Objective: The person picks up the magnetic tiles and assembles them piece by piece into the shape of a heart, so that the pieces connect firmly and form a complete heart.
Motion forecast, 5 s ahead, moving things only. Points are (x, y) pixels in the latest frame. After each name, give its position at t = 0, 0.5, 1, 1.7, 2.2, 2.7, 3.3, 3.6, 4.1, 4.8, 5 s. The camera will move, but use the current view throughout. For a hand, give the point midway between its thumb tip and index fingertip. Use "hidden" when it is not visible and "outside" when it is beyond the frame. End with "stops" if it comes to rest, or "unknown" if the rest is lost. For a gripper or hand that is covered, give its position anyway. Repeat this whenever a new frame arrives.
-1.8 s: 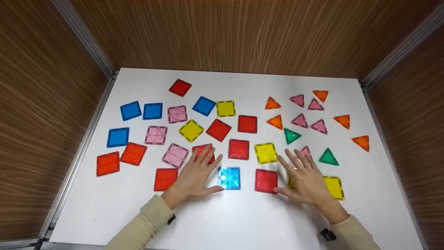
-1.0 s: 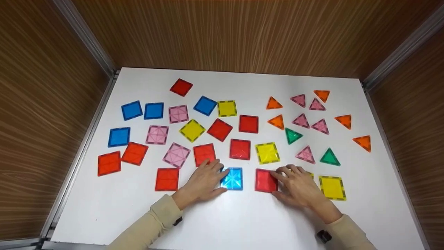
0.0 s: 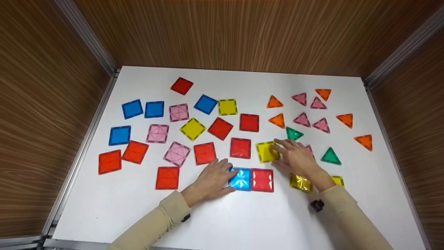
yellow square tile: (268, 151) (263, 156) (263, 158) (261, 155) stops
red square tile: (249, 123) (249, 123) (249, 123) (249, 123) (249, 123) (249, 123) (250, 123) (249, 123) (256, 127) (265, 135) (261, 138)
left hand: (240, 178) (241, 177) (243, 165) unknown
right hand: (274, 154) (267, 157) (270, 166) (268, 165) (266, 165) (265, 137) (258, 120) (257, 121) (264, 123) (274, 131) (271, 135)

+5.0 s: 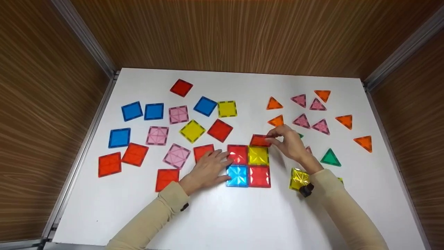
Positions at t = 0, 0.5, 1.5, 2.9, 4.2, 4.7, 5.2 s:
red square tile: (220, 130) (220, 130) (220, 130) (221, 130) (237, 140) (238, 142) (234, 136)
left hand: (237, 167) (237, 167) (235, 159) (228, 133) (235, 136) (239, 138) (235, 130)

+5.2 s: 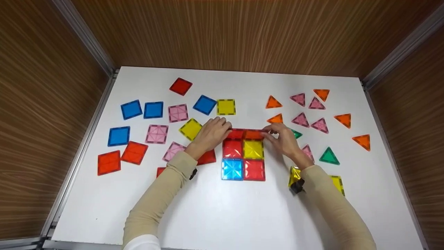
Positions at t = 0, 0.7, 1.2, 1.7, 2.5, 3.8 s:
yellow square tile: (300, 179) (300, 179) (300, 180) (293, 172) (276, 146) (267, 145)
right hand: (266, 131) (296, 152) (296, 179) (291, 170) (277, 136) (314, 154)

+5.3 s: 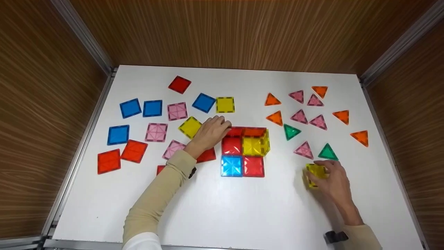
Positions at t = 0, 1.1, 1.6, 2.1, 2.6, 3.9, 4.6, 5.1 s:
yellow square tile: (316, 175) (268, 166) (268, 163) stops
red square tile: (205, 153) (205, 153) (205, 153) (205, 153) (205, 153) (212, 144) (220, 143) (221, 142)
left hand: (234, 127) (234, 127) (234, 127) (233, 128) (219, 134) (222, 140) (226, 134) (224, 132)
right hand: (315, 166) (273, 152) (273, 152) (272, 143) (270, 132) stops

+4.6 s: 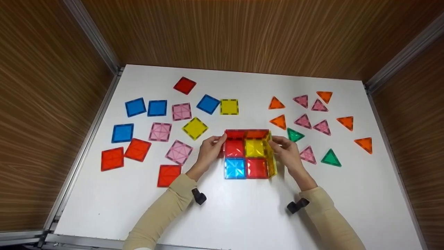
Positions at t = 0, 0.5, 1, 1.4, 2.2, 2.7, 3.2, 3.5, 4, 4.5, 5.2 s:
blue square tile: (235, 168) (235, 168) (235, 168) (235, 168) (235, 168) (235, 168) (235, 168) (235, 168) (235, 168) (232, 161) (231, 158)
red square tile: (257, 168) (257, 168) (257, 168) (257, 168) (257, 168) (257, 168) (257, 168) (257, 168) (257, 168) (251, 170) (248, 172)
red square tile: (235, 148) (235, 148) (235, 148) (235, 148) (235, 148) (235, 148) (235, 148) (235, 148) (236, 147) (241, 144) (243, 143)
red square tile: (257, 134) (257, 134) (257, 134) (257, 134) (257, 134) (257, 134) (257, 134) (257, 134) (257, 134) (267, 139) (270, 143)
red square tile: (236, 134) (236, 134) (236, 134) (236, 134) (236, 134) (236, 134) (236, 134) (236, 134) (236, 133) (248, 129) (252, 130)
yellow square tile: (268, 144) (268, 145) (268, 144) (268, 144) (268, 144) (268, 144) (268, 145) (268, 144) (270, 145) (273, 155) (273, 159)
yellow square tile: (273, 165) (272, 164) (272, 164) (272, 164) (272, 164) (272, 164) (272, 164) (272, 164) (272, 165) (265, 174) (260, 177)
red square tile: (223, 144) (224, 144) (225, 143) (225, 143) (225, 143) (225, 143) (225, 143) (225, 143) (225, 143) (232, 135) (236, 132)
pink square tile: (179, 153) (179, 153) (179, 153) (180, 152) (193, 151) (216, 162) (223, 164) (224, 164) (224, 163) (222, 154) (222, 148)
left hand: (229, 136) (228, 134) (199, 138) (188, 145) (201, 147) (221, 155) (230, 156) (230, 155) (230, 156) (229, 145) (221, 150)
right hand: (273, 137) (274, 137) (273, 137) (273, 138) (273, 137) (273, 137) (273, 137) (275, 133) (272, 128) (280, 138) (273, 132)

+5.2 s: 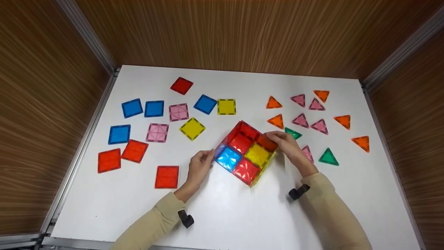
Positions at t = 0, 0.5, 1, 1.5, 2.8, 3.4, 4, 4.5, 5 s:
blue square tile: (228, 158) (230, 154) (231, 148) (232, 146) (232, 146) (232, 146) (232, 146) (232, 146) (235, 143)
red square tile: (246, 172) (241, 172) (234, 167) (233, 165) stops
yellow square tile: (258, 155) (259, 161) (255, 164) stops
red square tile: (241, 143) (247, 145) (251, 146) stops
red square tile: (267, 142) (271, 151) (269, 161) stops
red square tile: (250, 130) (259, 134) (265, 141) (265, 142) stops
yellow square tile: (271, 159) (269, 167) (261, 174) (259, 175) stops
yellow square tile: (258, 176) (249, 180) (236, 177) (235, 175) (235, 175) (235, 175) (235, 175) (235, 175) (233, 172)
red square tile: (234, 132) (242, 131) (252, 132) (254, 132) (254, 132) (254, 132) (254, 132) (254, 132) (258, 131)
pink square tile: (220, 148) (224, 142) (231, 133) (232, 132) (232, 132) (232, 132) (232, 132) (232, 132) (236, 129)
red square tile: (166, 177) (166, 177) (166, 177) (166, 177) (172, 175) (193, 157) (216, 146) (221, 143) (224, 139)
left hand: (218, 150) (221, 141) (227, 129) (219, 132) (183, 175) (203, 155) (222, 137) (227, 134) (230, 127)
right hand: (271, 132) (274, 142) (275, 152) (273, 146) stops

